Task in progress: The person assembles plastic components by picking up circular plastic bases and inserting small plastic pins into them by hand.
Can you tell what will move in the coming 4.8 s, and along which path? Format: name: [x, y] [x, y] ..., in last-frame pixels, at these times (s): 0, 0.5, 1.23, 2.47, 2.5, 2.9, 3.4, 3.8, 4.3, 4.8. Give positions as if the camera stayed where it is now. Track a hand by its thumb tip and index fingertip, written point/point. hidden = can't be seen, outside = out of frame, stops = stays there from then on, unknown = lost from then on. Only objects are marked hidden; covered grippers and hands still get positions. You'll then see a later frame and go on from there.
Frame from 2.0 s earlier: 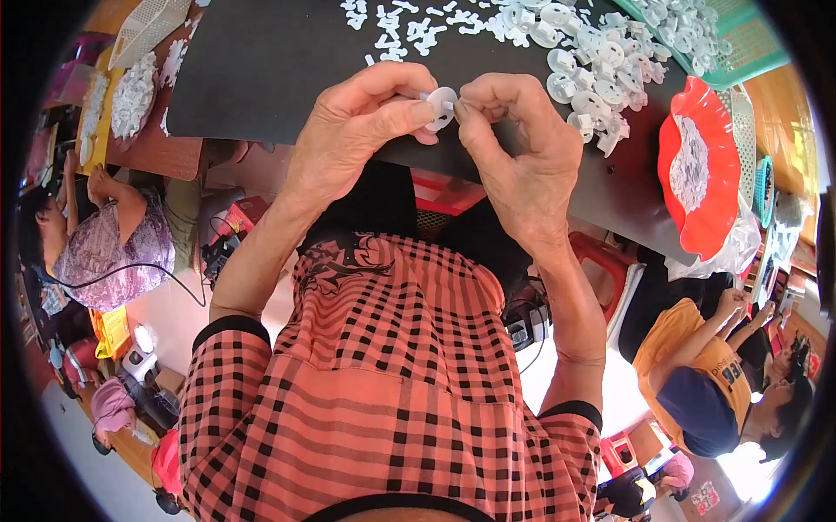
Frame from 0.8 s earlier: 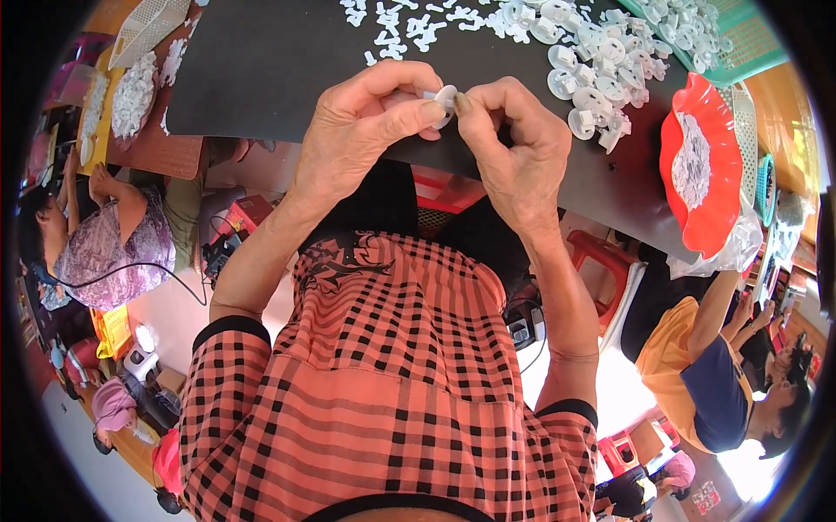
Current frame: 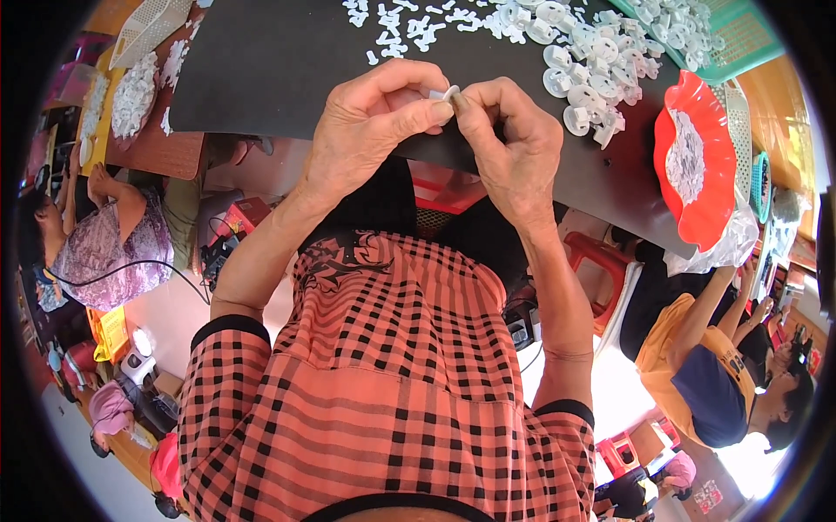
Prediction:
white round plastic base: [445, 97] outside hidden hidden hidden hidden hidden hidden hidden hidden
white round plastic base: hidden hidden hidden [326, 48] [328, 49] [349, 58] [450, 57] [425, 45] [429, 75] [436, 79]
small white plastic pin: hidden hidden hidden hidden hidden hidden [442, 93] [439, 153] [454, 74] [450, 82]
left hand: [439, 110]/[446, 87] [395, 6]/outside [521, 18]/[535, 4] [295, 43]/[318, 31] [296, 44]/[320, 33] [319, 51]/[342, 40] [434, 43]/[445, 38] [396, 39]/[414, 27] [395, 66]/[417, 50] [418, 77]/[429, 60]
right hand: [462, 105]/[466, 111] [485, 94]/[483, 109] [482, 95]/[483, 110] [428, 65]/[414, 50] [424, 66]/[410, 52] [467, 112]/[462, 80] [442, 173]/[460, 108] [451, 177]/[457, 157] [470, 84]/[473, 88] [465, 92]/[471, 94]

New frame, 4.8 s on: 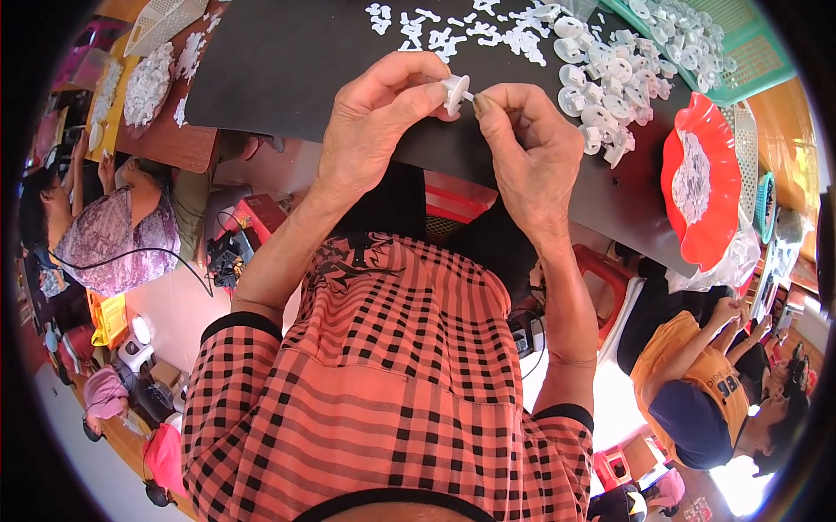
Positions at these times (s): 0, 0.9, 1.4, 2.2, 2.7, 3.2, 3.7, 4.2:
white round plastic base: [456, 94] [463, 100] [465, 105] [464, 71] hidden hidden hidden hidden
left hand: [439, 90]/[450, 75] [443, 94]/[456, 84] [447, 96]/[461, 89] [447, 60]/[460, 53] unknown
right hand: [483, 108]/[488, 110] [482, 101]/[481, 106] [481, 103]/[480, 109] [505, 104]/[494, 115] [503, 96]/[491, 103] [442, 123]/[459, 100] [439, 183]/[451, 148] [458, 188]/[459, 174]

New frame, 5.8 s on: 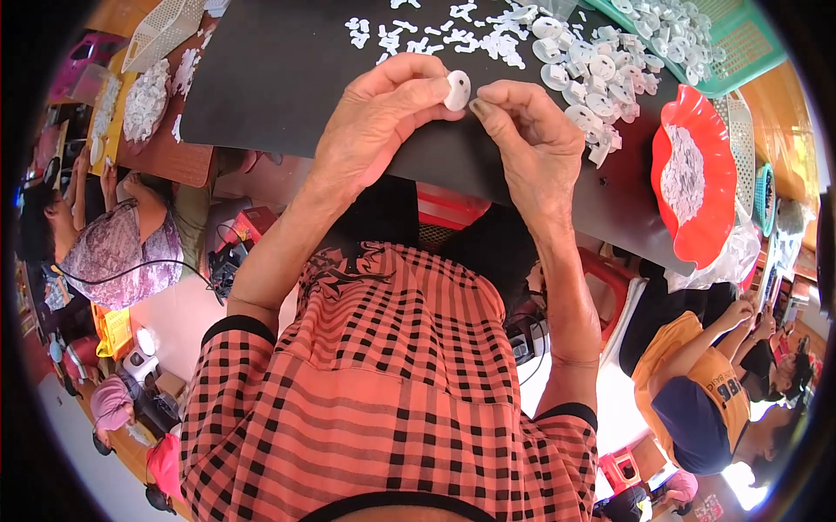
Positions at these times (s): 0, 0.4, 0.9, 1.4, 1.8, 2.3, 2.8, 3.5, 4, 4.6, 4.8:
white round plastic base: [456, 90] [433, 89] [428, 94] [432, 93] [429, 88] [428, 89] [427, 90] [439, 97] [450, 98] stops
small white plastic pin: [473, 103] [489, 108] [477, 102] [468, 95] [469, 103] [482, 110] [479, 117] [477, 145] [464, 98] stops
left hand: [440, 81]/[451, 78] [409, 78]/[427, 69] [404, 84]/[425, 73] [406, 83]/[429, 72] [405, 81]/[425, 69] [404, 81]/[424, 68] [402, 83]/[422, 69] [416, 91]/[435, 74] [438, 112]/[444, 79] [449, 118]/[444, 77] [448, 117]/[446, 78]
right hand: [484, 108]/[481, 95] [500, 111]/[493, 98] [487, 102]/[481, 86] [479, 106]/[471, 89] [488, 108]/[482, 91] [527, 100]/[510, 82] [466, 172]/[487, 132] [487, 148]/[489, 146] [474, 101]/[471, 102] stops

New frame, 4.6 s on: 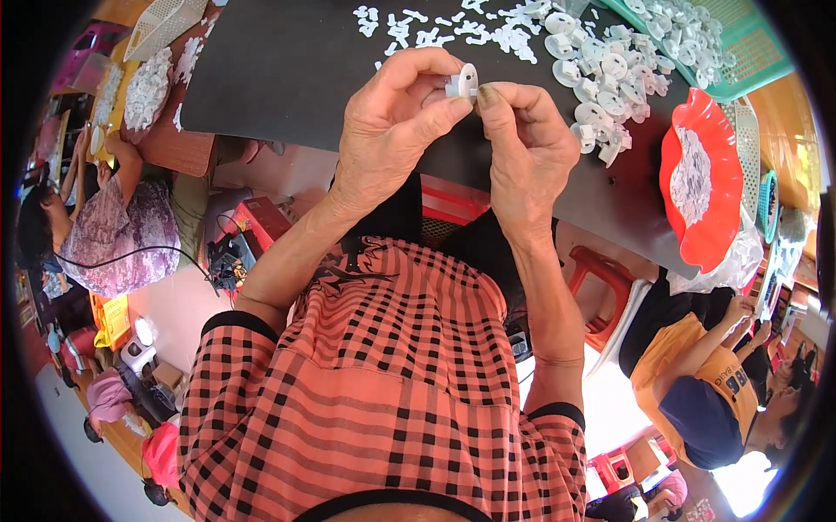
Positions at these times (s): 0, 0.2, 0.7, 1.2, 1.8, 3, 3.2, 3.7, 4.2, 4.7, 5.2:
white round plastic base: [464, 82] [463, 83] [469, 76] [468, 84] [475, 89] [480, 95] [478, 93] [473, 83] [462, 75] stops
left hand: [460, 108]/[457, 66] [460, 107]/[459, 68] [466, 102]/[465, 63] [475, 110]/[477, 75] [484, 113]/[483, 80] [489, 115]/[486, 86] [486, 115]/[484, 87] [483, 104]/[478, 75] [468, 96]/[464, 72] stops
right hand: [488, 93]/[486, 97] [486, 94]/[484, 97] [487, 89]/[486, 94] [500, 94]/[495, 99] [507, 96]/[501, 111] [516, 98]/[510, 110] [515, 100]/[510, 113] [515, 99]/[511, 112] [511, 103]/[507, 114] stops

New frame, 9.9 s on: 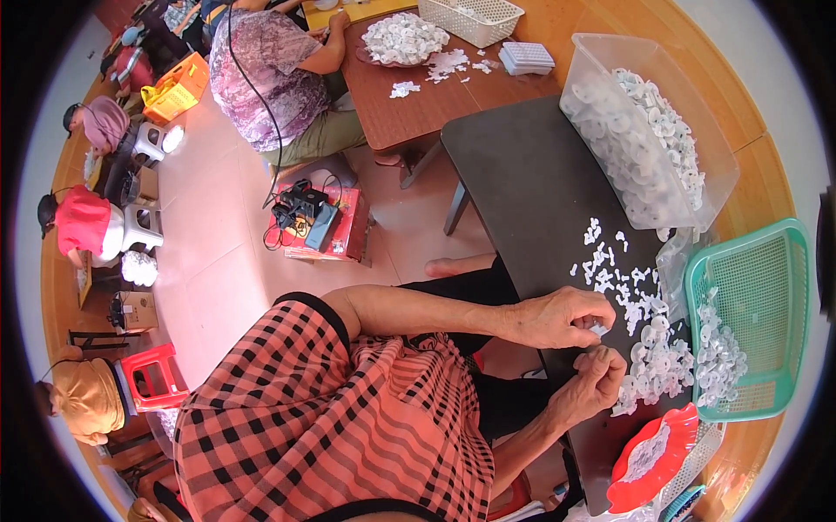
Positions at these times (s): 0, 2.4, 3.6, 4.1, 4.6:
white round plastic base: [597, 329] [598, 330] [600, 327] [605, 319] [609, 309]
left hand: [593, 342]/[604, 326] [596, 345]/[599, 328] [596, 342]/[603, 326] [600, 334]/[608, 316] [603, 321]/[610, 307]

